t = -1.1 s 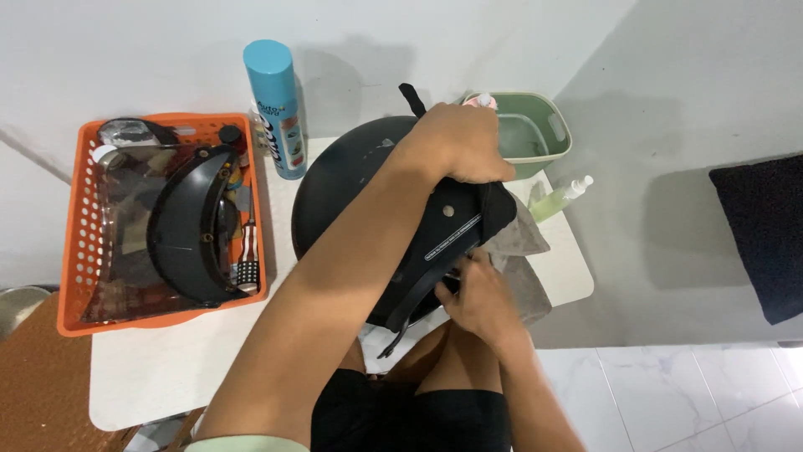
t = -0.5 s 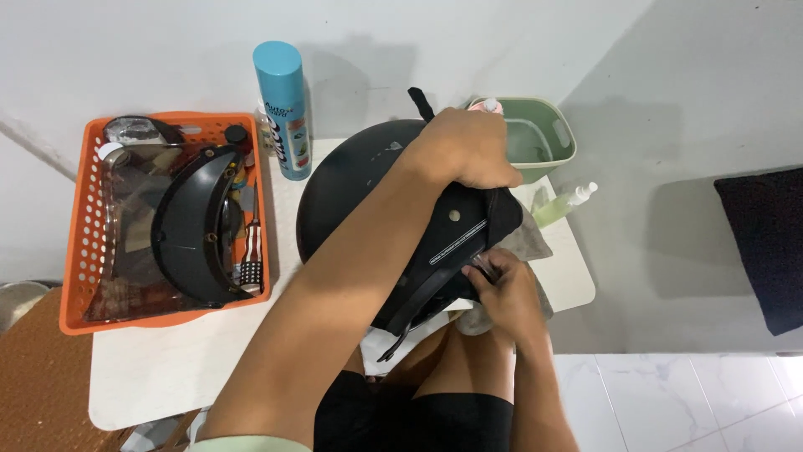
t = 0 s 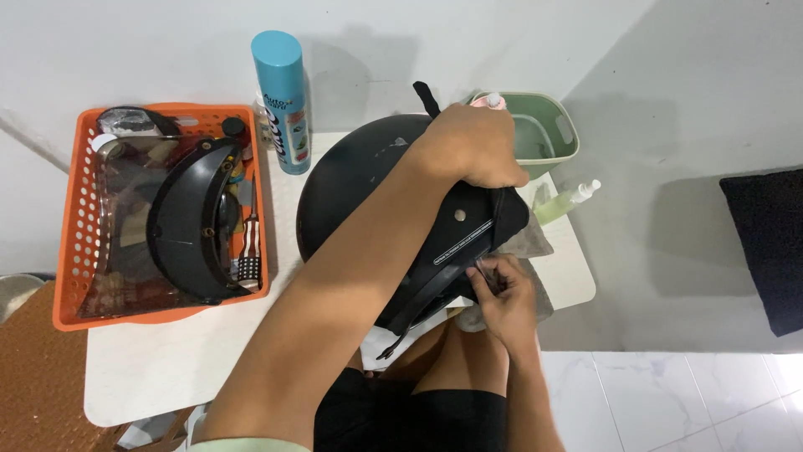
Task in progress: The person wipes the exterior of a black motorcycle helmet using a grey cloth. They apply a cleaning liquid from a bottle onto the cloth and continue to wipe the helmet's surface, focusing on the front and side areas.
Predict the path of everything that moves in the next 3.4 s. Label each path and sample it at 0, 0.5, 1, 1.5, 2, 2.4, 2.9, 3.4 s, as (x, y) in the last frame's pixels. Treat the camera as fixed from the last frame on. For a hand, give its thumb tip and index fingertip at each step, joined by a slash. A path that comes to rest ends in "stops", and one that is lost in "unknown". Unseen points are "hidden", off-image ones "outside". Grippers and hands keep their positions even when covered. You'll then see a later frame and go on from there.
grey cloth: (531, 254) (531, 254) (531, 254) (531, 254) (536, 246) (540, 236) (542, 241) (537, 243)
right hand: (470, 271)/(475, 268) (457, 297)/(451, 288) (452, 281)/(454, 281) (470, 279)/(466, 265) (484, 277)/(476, 271) (490, 257)/(491, 261) (474, 268)/(485, 268) (478, 263)/(469, 265)

